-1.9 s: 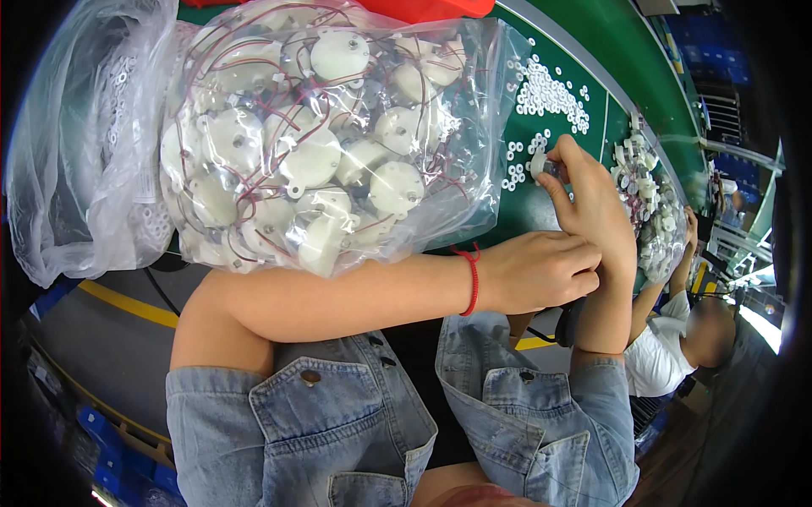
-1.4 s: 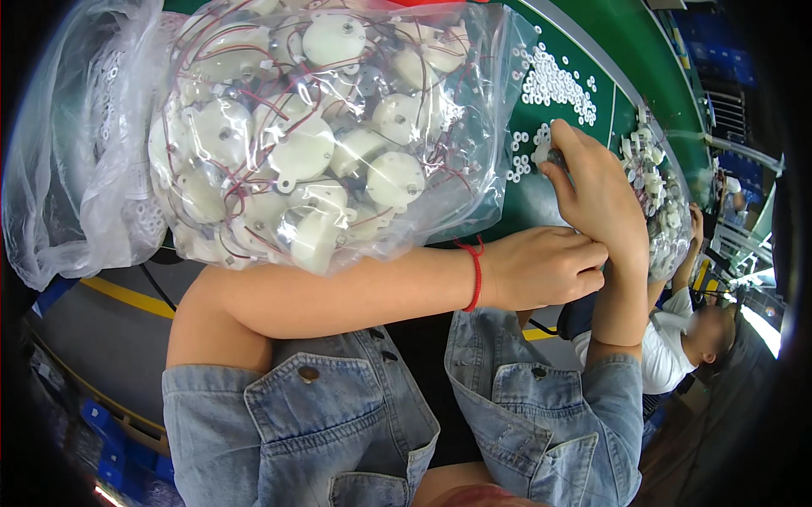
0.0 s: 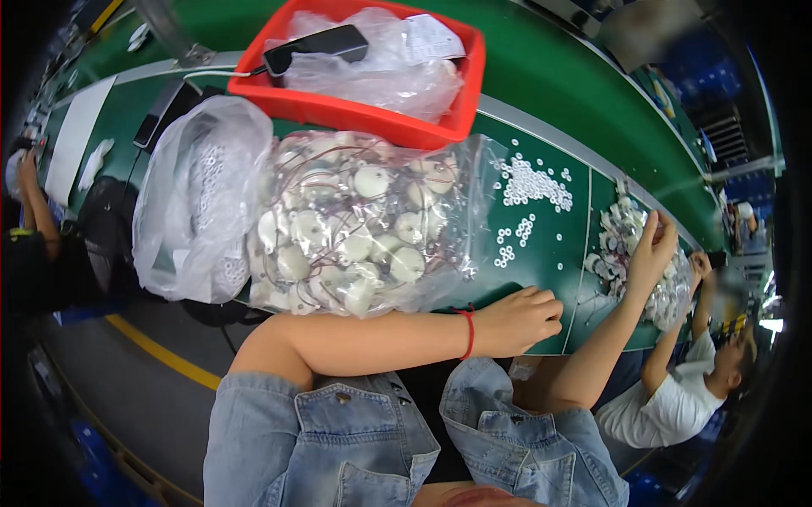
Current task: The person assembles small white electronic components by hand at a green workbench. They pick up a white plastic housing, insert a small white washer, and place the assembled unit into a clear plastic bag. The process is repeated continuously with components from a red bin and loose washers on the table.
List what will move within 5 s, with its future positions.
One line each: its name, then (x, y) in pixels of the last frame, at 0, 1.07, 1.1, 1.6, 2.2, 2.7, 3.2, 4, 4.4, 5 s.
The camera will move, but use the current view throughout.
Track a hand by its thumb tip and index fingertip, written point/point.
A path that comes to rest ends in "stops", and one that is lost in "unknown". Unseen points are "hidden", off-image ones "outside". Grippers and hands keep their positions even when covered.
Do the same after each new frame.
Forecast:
small white motor with wires: hidden (495, 223) (496, 225) (526, 279) (604, 287) (554, 247) (544, 244) (540, 240) (539, 239) (533, 238)
right hand: (646, 213)/(646, 215) (486, 243)/(497, 204) (488, 245)/(498, 205) (523, 300)/(524, 255) (612, 294)/(605, 268) (552, 251)/(557, 237) (546, 243)/(546, 234) (543, 239)/(546, 234) (542, 238)/(545, 233) (531, 242)/(544, 236)

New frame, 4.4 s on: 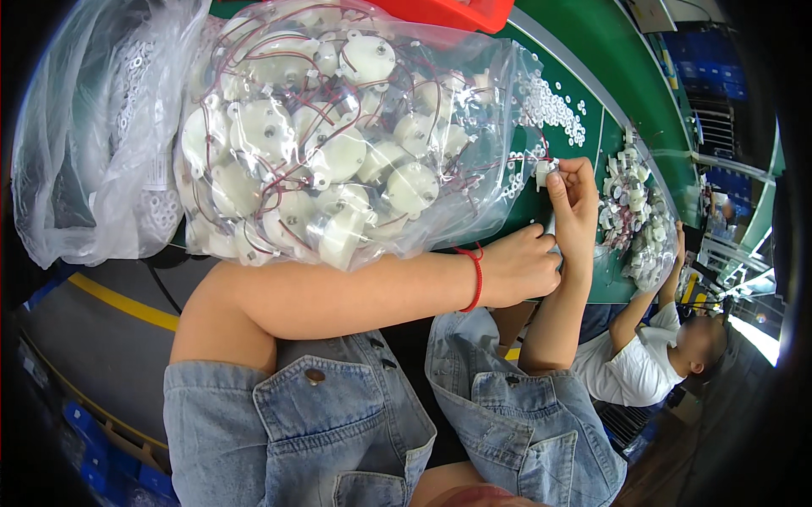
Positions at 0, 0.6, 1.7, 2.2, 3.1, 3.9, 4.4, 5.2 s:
small white motor with wires: hidden hidden hidden hidden (532, 194) (538, 244) (664, 250) (533, 220)
left hand: (532, 277)/(533, 276) (528, 279)/(531, 276) (518, 277)/(530, 276) (521, 278)/(530, 276) (522, 281)/(540, 279) (544, 267)/(549, 253) (554, 264)/(566, 252) (559, 314)/(568, 307)
right hand: (549, 173)/(552, 168) (539, 174)/(554, 171) (648, 191)/(642, 205) (573, 169)/(573, 159) (512, 205)/(531, 175) (542, 257)/(550, 223) (650, 248)/(673, 234) (516, 234)/(538, 200)

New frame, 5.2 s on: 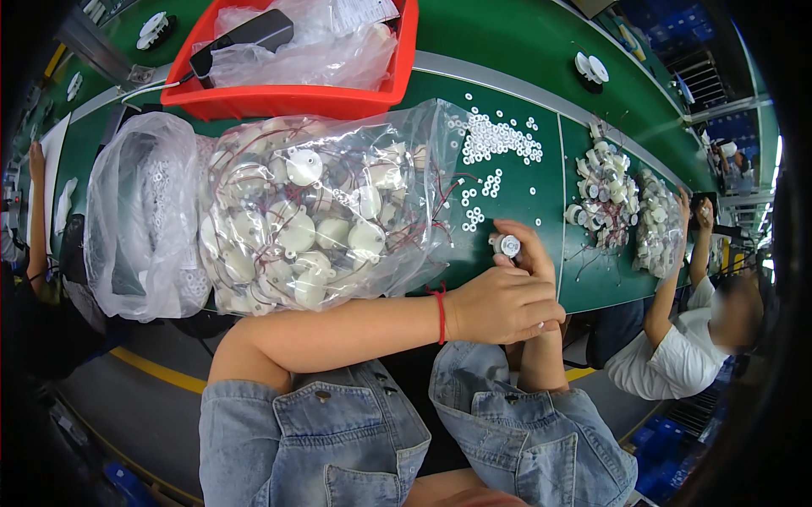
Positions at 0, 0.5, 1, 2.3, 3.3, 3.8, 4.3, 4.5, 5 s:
small white motor with wires: (506, 245) (511, 220) (514, 209) (513, 212) (500, 211) stops
left hand: (548, 325)/(556, 317) (549, 316)/(558, 303) (553, 302)/(553, 292) (557, 307)/(549, 297) (561, 296)/(550, 289) (563, 297)/(552, 290) (564, 299)/(545, 295) (563, 300)/(545, 297) (555, 297)/(553, 287)
right hand: (494, 261)/(505, 225) (507, 230)/(513, 206) (517, 213)/(521, 197) (511, 220)/(520, 203) (496, 218)/(506, 200) (507, 218)/(517, 202) (509, 222)/(513, 201) (508, 224)/(510, 206) (508, 215)/(513, 202)

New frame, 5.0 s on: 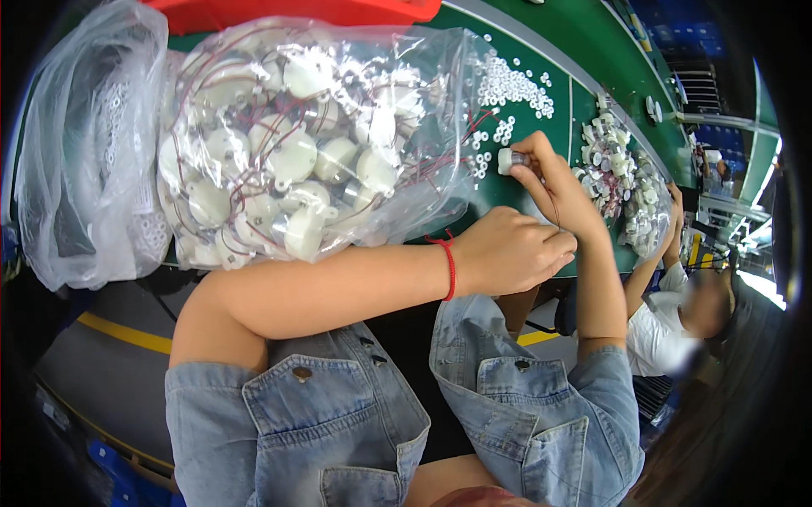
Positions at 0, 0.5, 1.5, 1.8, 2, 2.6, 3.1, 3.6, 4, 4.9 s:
small white motor with wires: (510, 161) (577, 185) (653, 186) hidden hidden hidden hidden hidden hidden hidden
small white motor with wires: hidden hidden hidden hidden hidden (617, 163) (552, 183) (531, 165) (526, 144) (525, 143)
left hand: (559, 261)/(557, 251) (536, 271)/(559, 265) (513, 275)/(513, 270) (509, 270)/(514, 262) (508, 271)/(512, 265) (529, 257)/(531, 243) (547, 255)/(555, 232) (562, 255)/(557, 240) (566, 232)/(572, 215) (559, 231)/(568, 215)
right hand: (516, 168)/(523, 156) (610, 190)/(586, 181) (636, 189)/(655, 169) (474, 119)/(472, 95) (439, 113)/(441, 82) (614, 172)/(611, 143) (558, 181)/(553, 173) (535, 163)/(537, 159) (531, 145)/(531, 135) (526, 148)/(526, 133)

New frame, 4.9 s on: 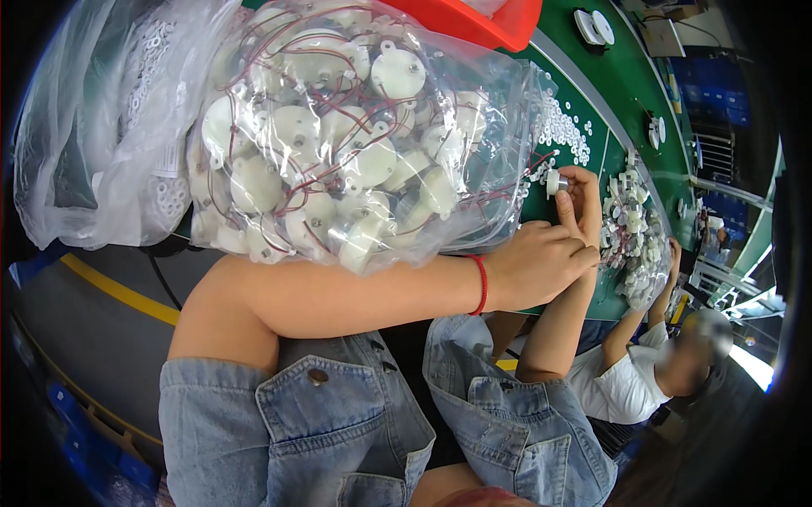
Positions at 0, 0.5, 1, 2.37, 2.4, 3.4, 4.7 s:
left hand: (572, 273)/(583, 260) (572, 272)/(581, 260) (574, 278)/(581, 266) (539, 293)/(555, 294) (538, 293)/(554, 294) (521, 289)/(529, 285) (541, 226)/(553, 189)
right hand: (558, 188)/(560, 173) (556, 189)/(559, 174) (552, 187)/(561, 180) (641, 214)/(636, 225) (639, 214)/(634, 224) (486, 126)/(491, 86) (599, 199)/(586, 173)

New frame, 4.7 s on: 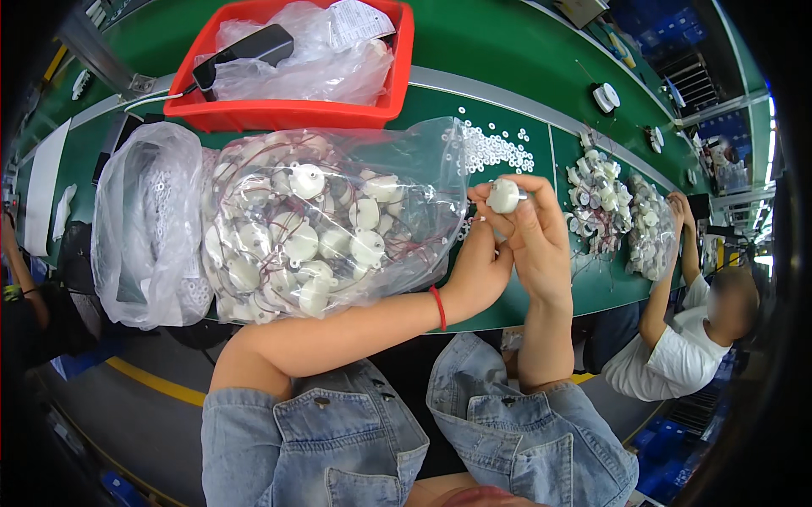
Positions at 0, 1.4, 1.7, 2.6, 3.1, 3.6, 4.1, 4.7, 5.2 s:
small white motor with wires: (504, 195) (517, 194) (516, 195) (512, 191) (511, 191) (509, 191) (500, 192) (530, 189) (571, 225)
left hand: (508, 243)/(506, 206) (539, 275)/(533, 272) (539, 274)/(531, 272) (542, 275)/(531, 274) (543, 275)/(531, 275) (543, 277)/(532, 275) (541, 286)/(533, 283) (533, 290)/(530, 286) (534, 274)/(527, 268)
right hand: (526, 198)/(507, 181) (524, 188)/(518, 187) (522, 188)/(518, 187) (515, 188)/(515, 182) (514, 186)/(514, 182) (511, 188)/(515, 184) (496, 193)/(508, 183) (539, 179)/(535, 188) (591, 209)/(568, 215)

